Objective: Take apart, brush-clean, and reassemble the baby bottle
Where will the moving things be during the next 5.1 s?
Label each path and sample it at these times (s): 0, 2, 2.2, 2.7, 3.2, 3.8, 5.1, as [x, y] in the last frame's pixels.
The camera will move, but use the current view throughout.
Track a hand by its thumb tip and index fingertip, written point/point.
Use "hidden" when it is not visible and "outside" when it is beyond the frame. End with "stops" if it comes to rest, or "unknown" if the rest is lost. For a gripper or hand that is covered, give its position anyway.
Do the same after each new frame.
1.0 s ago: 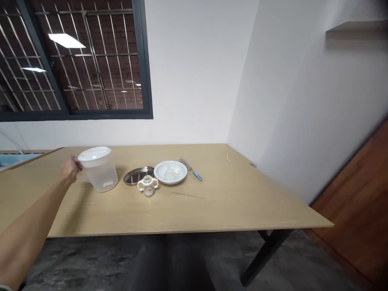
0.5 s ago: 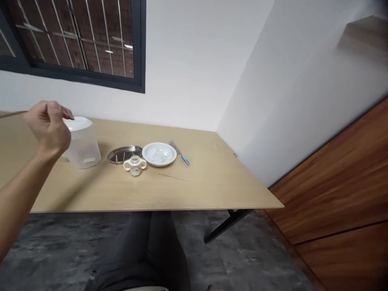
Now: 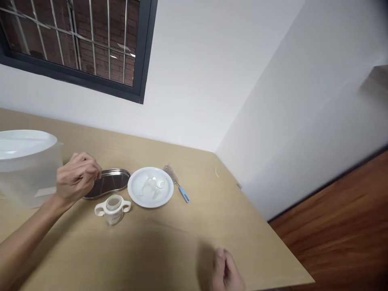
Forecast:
bottle brush with blue handle: [176, 183] [195, 165] [191, 164] [167, 178] [163, 180] [164, 180] [160, 186]
clear plastic bottle cap: [149, 187] [161, 181] [154, 173] [127, 172] [124, 171] stops
left hand: [94, 167]/[92, 182] [155, 181]/[148, 177] [146, 175]/[139, 173] [124, 180]/[119, 167] [121, 182]/[112, 167] [122, 183]/[118, 171] [122, 187]/[119, 172]
right hand: [215, 236]/[210, 252] [201, 179]/[200, 178] [197, 179]/[197, 178] [178, 189]/[174, 185] [174, 192]/[171, 185] [173, 193]/[170, 187] [171, 197]/[167, 190]

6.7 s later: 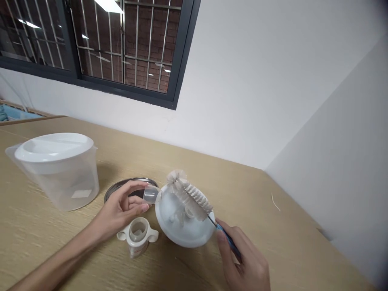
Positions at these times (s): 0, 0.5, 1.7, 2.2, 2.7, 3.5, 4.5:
bottle brush with blue handle: [202, 209] [197, 212] [189, 217] [192, 213] [189, 216] [196, 211] [201, 209]
right hand: [220, 237]/[216, 222] [218, 240]/[212, 226] [212, 244]/[206, 229] [214, 242]/[207, 227] [212, 243]/[205, 228] [215, 238]/[209, 224] [222, 239]/[214, 224]

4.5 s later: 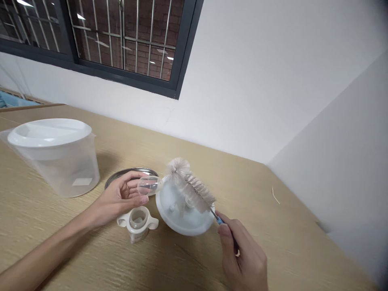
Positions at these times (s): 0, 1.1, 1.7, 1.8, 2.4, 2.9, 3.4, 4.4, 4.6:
bottle brush with blue handle: [202, 200] [191, 205] [192, 206] [189, 206] [187, 208] [197, 201] [186, 209] [186, 218] [188, 225]
clear plastic bottle cap: [149, 186] [148, 186] [150, 186] [149, 186] [144, 188] [145, 186] [146, 186] [151, 201] [151, 206]
left hand: [148, 197]/[148, 177] [147, 195]/[150, 174] [147, 195]/[150, 173] [147, 195]/[150, 173] [148, 199]/[147, 173] [148, 200]/[145, 174] [146, 197]/[150, 177] [147, 211]/[152, 188] [148, 215]/[152, 188]
right hand: [222, 229]/[215, 215] [213, 232]/[206, 217] [212, 231]/[206, 217] [210, 232]/[203, 218] [210, 234]/[204, 219] [216, 228]/[211, 214] [211, 231]/[204, 216] [215, 231]/[206, 228] [210, 237]/[209, 228]

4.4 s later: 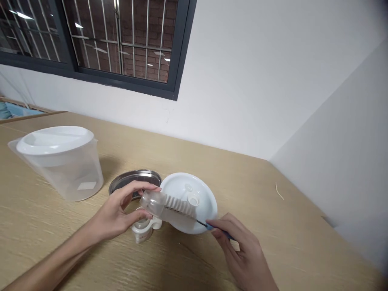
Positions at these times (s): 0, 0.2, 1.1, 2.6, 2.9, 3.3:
bottle brush with blue handle: [188, 217] [191, 223] [189, 226] [188, 220] stops
clear plastic bottle cap: [153, 201] [153, 206] [152, 208] [151, 204] [152, 211] [151, 205]
left hand: [150, 211]/[154, 189] [151, 214]/[154, 188] [149, 218]/[156, 191] [151, 214]/[155, 190] [150, 223]/[159, 200] [151, 215]/[156, 195]
right hand: [217, 228]/[208, 225] [213, 234]/[212, 225] [207, 237]/[210, 241] [208, 233]/[209, 230] [214, 225]/[214, 240] [209, 233]/[213, 237]

